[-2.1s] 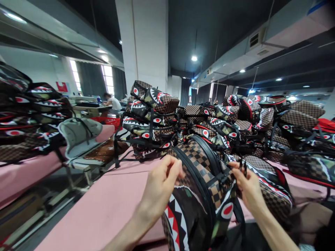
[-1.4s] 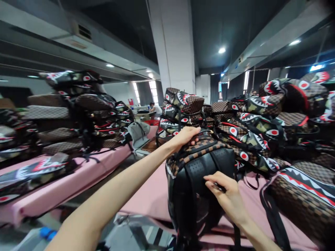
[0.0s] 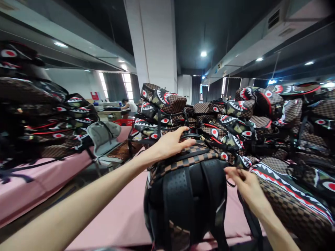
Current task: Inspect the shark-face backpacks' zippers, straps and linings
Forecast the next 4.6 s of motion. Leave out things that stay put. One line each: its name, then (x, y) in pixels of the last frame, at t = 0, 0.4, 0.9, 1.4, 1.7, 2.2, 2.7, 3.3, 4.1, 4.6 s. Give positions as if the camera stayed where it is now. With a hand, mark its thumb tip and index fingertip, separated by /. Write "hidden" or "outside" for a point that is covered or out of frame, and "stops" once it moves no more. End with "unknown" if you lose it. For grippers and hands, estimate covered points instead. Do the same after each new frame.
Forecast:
checkered shark-face backpack: (187, 194) (184, 201) (192, 202) (177, 207) (172, 206) (174, 206) (178, 205) (193, 189) (195, 175) (180, 179)
small thread snips: (240, 173) (230, 195) (230, 192) (197, 181) (175, 174) (167, 174) (195, 163) (212, 146) hidden hidden
left hand: (196, 140)/(193, 133) (202, 142)/(201, 142) (167, 140)/(169, 143) (160, 181)/(160, 178) (152, 177)/(156, 181) (153, 174)/(155, 182) (140, 191)/(146, 203) (175, 185)/(176, 188) (174, 160)/(170, 163) (163, 168)/(168, 171)
right hand: (231, 174)/(229, 176) (211, 195)/(208, 196) (210, 194)/(210, 197) unknown

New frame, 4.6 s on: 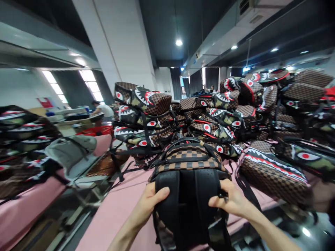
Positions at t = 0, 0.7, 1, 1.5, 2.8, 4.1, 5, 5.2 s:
checkered shark-face backpack: (189, 194) (200, 243) (206, 233) (211, 240) (188, 229) outside (213, 242) (211, 227)
small thread snips: hidden (248, 230) (245, 215) (232, 208) (229, 195) outside (264, 216) (266, 198)
left hand: (169, 188)/(173, 187) (187, 221)/(185, 201) (218, 215)/(214, 201) (206, 193)/(202, 203) (142, 168)/(149, 165) (181, 206)/(186, 197) (187, 199)/(184, 181) (180, 177)/(180, 167)
right hand: (208, 202)/(211, 201) (226, 230)/(225, 246) (232, 217)/(227, 213) (238, 213)/(233, 208) (220, 196)/(220, 182) outside (259, 205)/(250, 206) (268, 193)/(261, 193)

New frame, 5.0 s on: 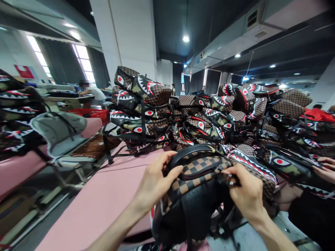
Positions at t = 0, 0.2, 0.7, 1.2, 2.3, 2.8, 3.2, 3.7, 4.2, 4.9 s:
checkered shark-face backpack: (195, 194) (194, 187) (200, 183) (196, 187) (200, 199) (200, 195) (198, 194) stops
small thread snips: (231, 181) (236, 175) (237, 172) (217, 138) hidden hidden hidden hidden hidden hidden
left hand: (179, 166)/(178, 155) (176, 152)/(176, 145) (215, 183)/(213, 170) (214, 188)/(207, 159) (221, 209)/(218, 193) (185, 151)/(188, 154) (185, 154)/(180, 157) (181, 156)/(180, 157) (183, 156)/(181, 158) (185, 155)/(181, 157)
right hand: (230, 175)/(224, 175) (238, 172)/(233, 171) (236, 166)/(232, 170) (216, 137)/(212, 138) (186, 154)/(191, 158) (187, 146)/(191, 151) (188, 153)/(187, 155) (187, 147)/(185, 145) (189, 148)/(186, 150) (191, 143)/(190, 143)

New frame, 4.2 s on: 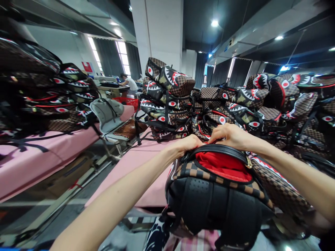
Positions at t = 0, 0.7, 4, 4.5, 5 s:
checkered shark-face backpack: (219, 195) (217, 196) (229, 197) (237, 202) (232, 196)
small thread snips: hidden hidden (259, 144) (262, 156) (268, 162)
right hand: (212, 144)/(208, 145) (216, 139)/(214, 138) (251, 155)/(252, 147) (254, 161)/(254, 151) (257, 163)/(256, 154)

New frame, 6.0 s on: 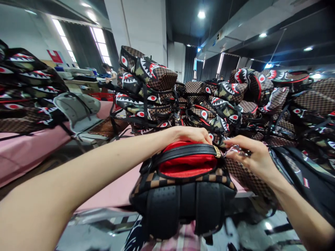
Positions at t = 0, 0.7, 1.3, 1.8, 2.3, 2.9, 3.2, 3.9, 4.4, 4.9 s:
checkered shark-face backpack: (183, 188) (183, 189) (181, 189) (179, 188) (178, 188) (178, 195) (173, 196) (167, 193) stops
small thread snips: (237, 149) (218, 146) hidden hidden (215, 144) (223, 169) (215, 164) (210, 161) (211, 162) (213, 161)
left hand: (211, 153)/(210, 155) (205, 153)/(212, 152) (204, 149)/(209, 149) (202, 153)/(204, 152) (200, 153)/(208, 154) (208, 156)/(209, 158) (206, 156)/(208, 159) (202, 151)/(206, 156) (203, 152)/(207, 157) (205, 153)/(207, 157)
right hand: (226, 157)/(224, 145) (218, 148)/(214, 151) (212, 147)/(214, 153) (209, 150)/(213, 150) (222, 142)/(215, 142) (233, 184)/(227, 173) (226, 177)/(221, 167) (221, 172)/(218, 165) (218, 171)/(217, 167) (222, 171)/(222, 168)

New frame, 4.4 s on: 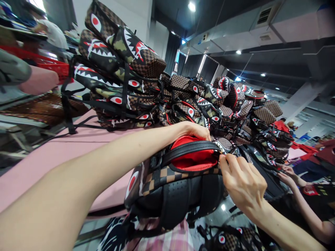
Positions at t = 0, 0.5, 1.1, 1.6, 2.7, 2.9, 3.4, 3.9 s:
right hand: (226, 161)/(223, 158) (228, 161)/(225, 159) (227, 161)/(224, 165) (225, 160)/(222, 158) stops

